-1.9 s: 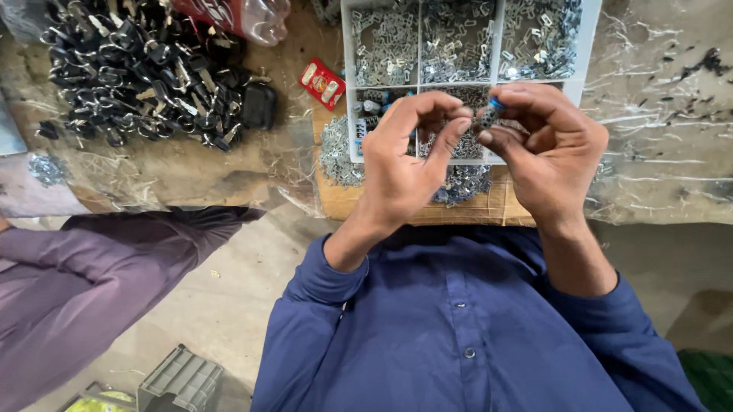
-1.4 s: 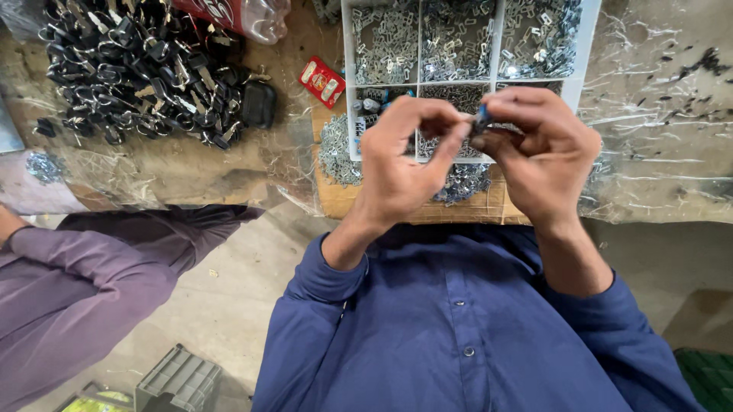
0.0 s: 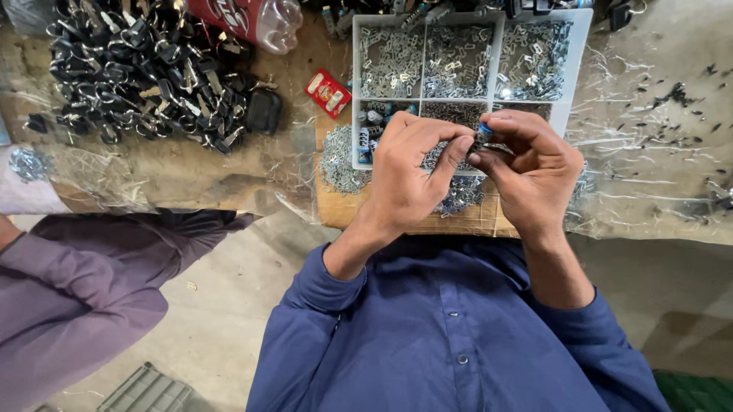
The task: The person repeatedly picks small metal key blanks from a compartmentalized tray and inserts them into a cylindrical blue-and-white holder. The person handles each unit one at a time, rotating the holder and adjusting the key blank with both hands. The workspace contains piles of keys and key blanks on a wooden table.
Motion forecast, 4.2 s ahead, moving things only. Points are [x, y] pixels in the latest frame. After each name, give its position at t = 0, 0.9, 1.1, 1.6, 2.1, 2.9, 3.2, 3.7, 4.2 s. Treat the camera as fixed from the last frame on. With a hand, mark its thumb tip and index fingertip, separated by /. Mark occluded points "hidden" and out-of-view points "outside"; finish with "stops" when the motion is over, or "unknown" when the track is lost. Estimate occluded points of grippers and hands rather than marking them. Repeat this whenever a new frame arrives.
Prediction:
blue-capped metal lock cylinder: [481, 136] [484, 133] [484, 138] [486, 138] [495, 130] [483, 142] [495, 129] [480, 140] [492, 126]
right hand: [477, 151]/[490, 124] [478, 147]/[496, 120] [477, 147]/[493, 129] [482, 150]/[494, 125] [489, 145]/[508, 113] [483, 151]/[492, 126] [489, 144]/[503, 114] [478, 153]/[491, 129] [485, 141]/[502, 113]

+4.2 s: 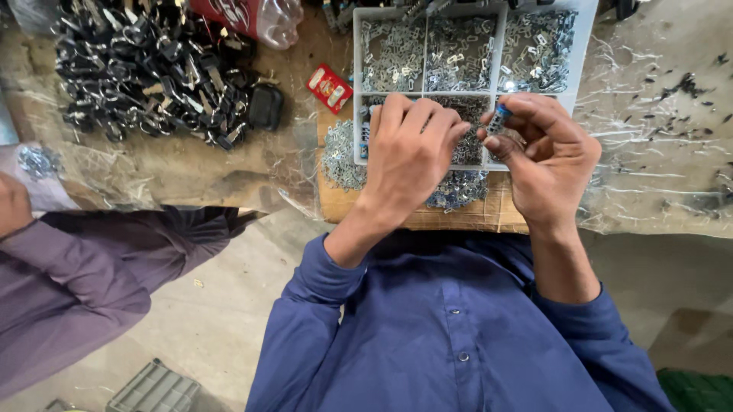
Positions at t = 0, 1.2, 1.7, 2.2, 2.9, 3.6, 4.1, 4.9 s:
blue-capped metal lock cylinder: [496, 120] [482, 134] [492, 125] [479, 135] [492, 129] [483, 128] [491, 125] [512, 140]
left hand: [463, 129]/[458, 122] [473, 148]/[468, 135] [464, 133]/[465, 122] [469, 147]/[465, 135] [470, 126]/[463, 111] [458, 129]/[450, 118] [473, 132]/[470, 122] [448, 137]/[447, 128]
right hand: [489, 136]/[506, 107] [484, 144]/[492, 129] [484, 138]/[504, 119] [478, 143]/[491, 133] [483, 135]/[507, 124] [477, 137]/[498, 120] [481, 135]/[505, 117] [510, 153]/[529, 129]

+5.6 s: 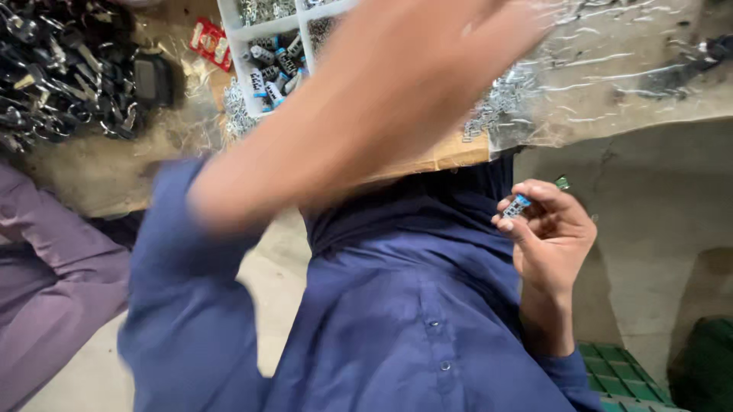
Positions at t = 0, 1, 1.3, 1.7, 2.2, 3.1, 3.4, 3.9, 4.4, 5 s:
blue-capped metal lock cylinder: [515, 207] [545, 173] [474, 198] [439, 212] [411, 204] [412, 207] [412, 211] [408, 205] [397, 198] [410, 220]
right hand: [508, 217]/[532, 194] [522, 183]/[557, 156] [469, 211]/[485, 186] [435, 223]/[445, 195] [420, 224]/[423, 192] [411, 220]/[409, 189] [412, 224]/[411, 195] [407, 219]/[407, 190] [405, 217]/[407, 185] [407, 232]/[405, 200]

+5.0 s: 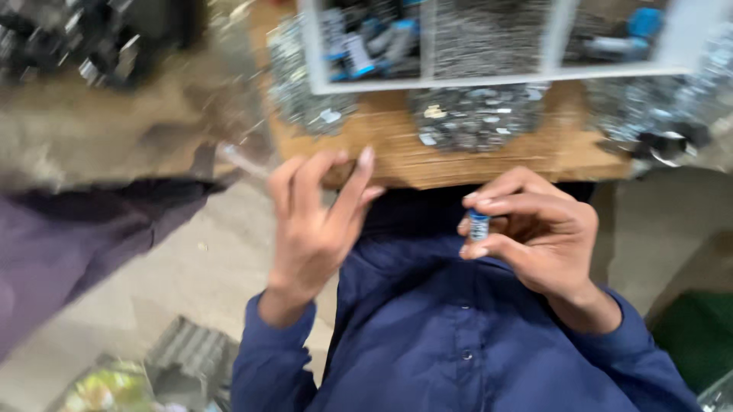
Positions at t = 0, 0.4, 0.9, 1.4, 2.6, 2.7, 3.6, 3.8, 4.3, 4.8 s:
blue-capped metal lock cylinder: [479, 225] [486, 206] [463, 237] [476, 220] [563, 225] [540, 216] [506, 224] [505, 221] [490, 210] [477, 238]
left hand: [370, 186]/[366, 161] [421, 212]/[434, 205] [449, 233]/[440, 203] [362, 177]/[372, 167] [501, 191]/[516, 174] [467, 199]/[474, 193] [441, 191]/[439, 161] [415, 198]/[427, 184] [403, 196]/[406, 194] [456, 254]/[471, 239]
right hand: [471, 236]/[478, 202] [483, 221]/[494, 184] [469, 247]/[468, 215] [477, 232]/[485, 199] [551, 236]/[575, 205] [532, 230]/[554, 194] [496, 238]/[507, 205] [500, 234]/[512, 206] [484, 227]/[500, 190] [479, 251]/[481, 218]

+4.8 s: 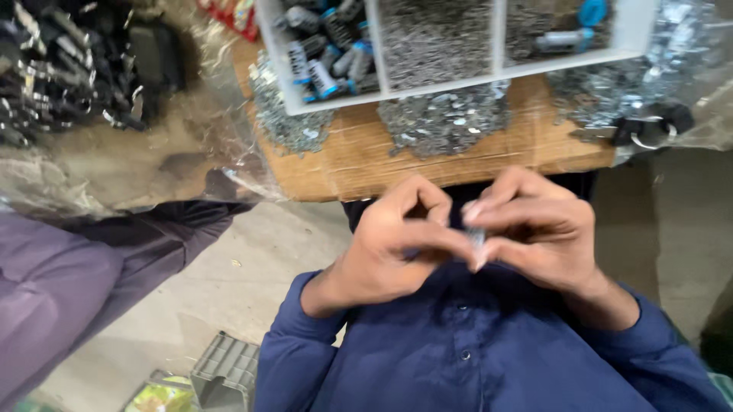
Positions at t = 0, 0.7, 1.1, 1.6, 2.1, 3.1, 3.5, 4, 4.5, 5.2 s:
blue-capped metal lock cylinder: [475, 238] outside [476, 206] [492, 231] hidden hidden hidden hidden hidden hidden
black-headed keys on a ring: [647, 128] [468, 193] [401, 217] [448, 250] hidden hidden hidden hidden hidden hidden
left hand: [455, 255]/[465, 240] [651, 128]/[649, 108] [441, 205]/[424, 196] [472, 255]/[470, 246] [391, 43]/outside [454, 18]/outside [457, 13]/outside outside [469, 2]/outside outside
right hand: [480, 251]/[480, 217] [721, 200]/[720, 181] [483, 206]/[481, 192] [505, 224]/[517, 213] outside outside outside outside outside outside

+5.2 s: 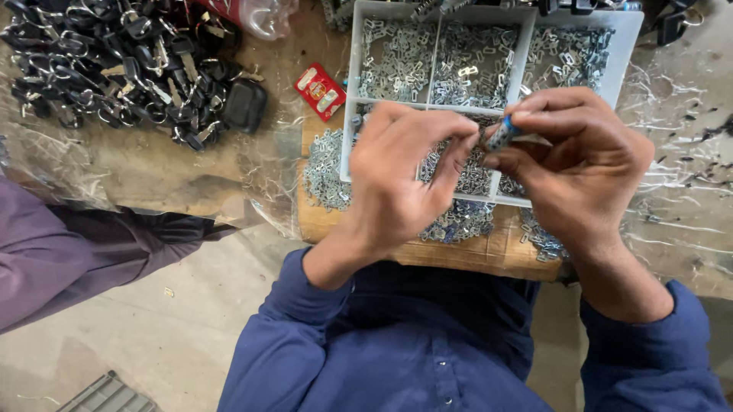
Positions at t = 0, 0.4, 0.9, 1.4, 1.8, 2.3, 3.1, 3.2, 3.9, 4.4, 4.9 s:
blue-capped metal lock cylinder: [502, 133] [502, 126] [497, 137] [483, 142] [504, 120] [498, 134] [505, 119] [500, 127] [498, 126] [503, 125] [499, 129]
left hand: [473, 142]/[473, 127] [472, 140]/[476, 127] [474, 145]/[469, 139] [464, 149]/[467, 141] [466, 149]/[459, 138] [470, 142]/[464, 125] [473, 143]/[469, 133] [473, 140]/[471, 127] [465, 149]/[463, 135] [468, 153]/[463, 134] [476, 142]/[475, 127]
right hand: [495, 141]/[516, 122] [492, 144]/[516, 111] [491, 148]/[510, 125] [482, 150]/[496, 134] [493, 135]/[515, 101] [493, 143]/[517, 117] [497, 141]/[523, 107] [492, 142]/[520, 109] [493, 136]/[507, 109] [492, 141]/[516, 109] [492, 141]/[520, 110]

